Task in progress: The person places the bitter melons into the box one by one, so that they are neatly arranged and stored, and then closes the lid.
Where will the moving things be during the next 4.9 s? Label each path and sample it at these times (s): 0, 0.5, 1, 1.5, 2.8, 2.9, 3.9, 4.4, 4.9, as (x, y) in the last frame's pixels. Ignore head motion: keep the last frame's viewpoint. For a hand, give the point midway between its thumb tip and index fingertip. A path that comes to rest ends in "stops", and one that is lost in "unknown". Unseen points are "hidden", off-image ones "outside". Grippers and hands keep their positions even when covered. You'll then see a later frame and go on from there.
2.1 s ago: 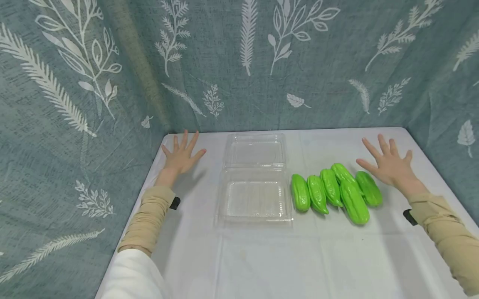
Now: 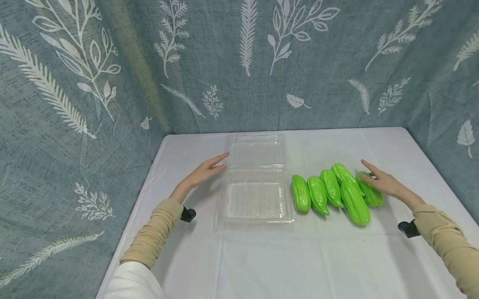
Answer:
green bitter melon: (370, 190) (370, 190) (370, 190) (370, 189) (371, 182) (372, 181) (367, 172) (359, 171) (343, 171)
left hand: (219, 159) (223, 167) (224, 168) stops
right hand: (347, 167) (346, 172) (347, 173) (350, 173) (355, 166) (356, 165) (356, 157) (349, 156) (332, 154)

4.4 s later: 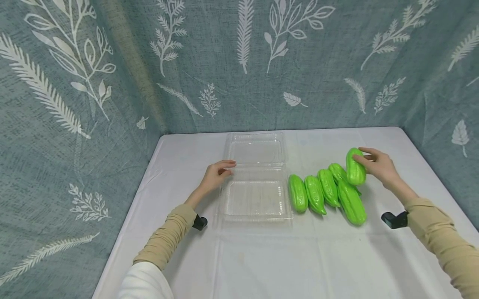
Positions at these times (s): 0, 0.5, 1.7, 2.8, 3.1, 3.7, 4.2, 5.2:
green bitter melon: (356, 167) (341, 166) (303, 170) (271, 181) (263, 184) (254, 189) (245, 194) (233, 197)
right hand: (345, 152) (329, 150) (293, 155) (261, 166) (253, 169) (243, 174) (236, 178) (227, 186)

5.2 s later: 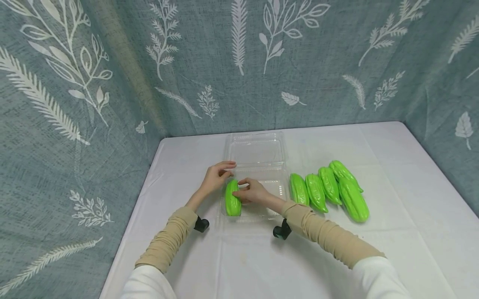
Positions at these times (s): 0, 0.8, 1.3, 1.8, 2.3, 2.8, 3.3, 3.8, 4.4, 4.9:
right hand: (227, 187) (228, 187) (231, 186) (233, 184) (242, 183) (251, 178) (261, 173) (282, 162) (314, 151) (329, 152)

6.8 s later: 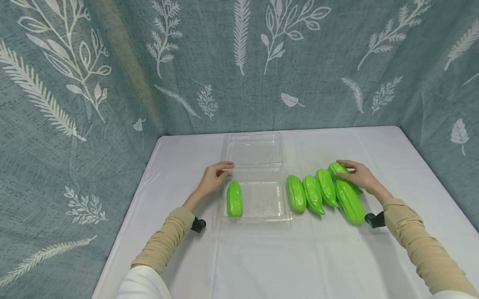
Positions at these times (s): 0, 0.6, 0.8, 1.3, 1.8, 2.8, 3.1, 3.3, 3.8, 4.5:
green bitter melon with pointed tip: (343, 176) (343, 177) (343, 177) (344, 177) (347, 174) (352, 167) (353, 164) (351, 163) (352, 161) (339, 163)

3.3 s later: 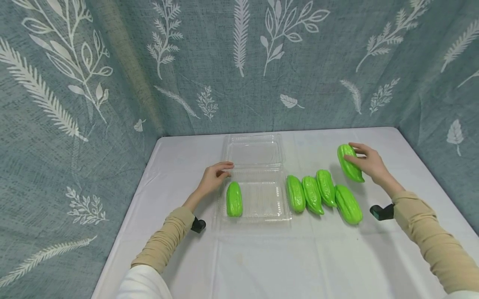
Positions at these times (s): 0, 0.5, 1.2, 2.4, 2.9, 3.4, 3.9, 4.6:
green bitter melon with pointed tip: (350, 163) (350, 160) (337, 162) (312, 167) (299, 169) (288, 173) (276, 174) (261, 185)
right hand: (334, 149) (336, 146) (326, 148) (301, 152) (289, 154) (276, 157) (265, 160) (250, 171)

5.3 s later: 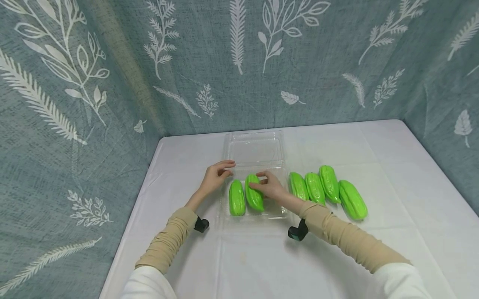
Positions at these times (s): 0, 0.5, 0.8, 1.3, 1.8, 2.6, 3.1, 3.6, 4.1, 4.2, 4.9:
right hand: (243, 178) (241, 180) (239, 182) (238, 182) (241, 182) (242, 181) (244, 179) (246, 175) (249, 175) (250, 175) (261, 169)

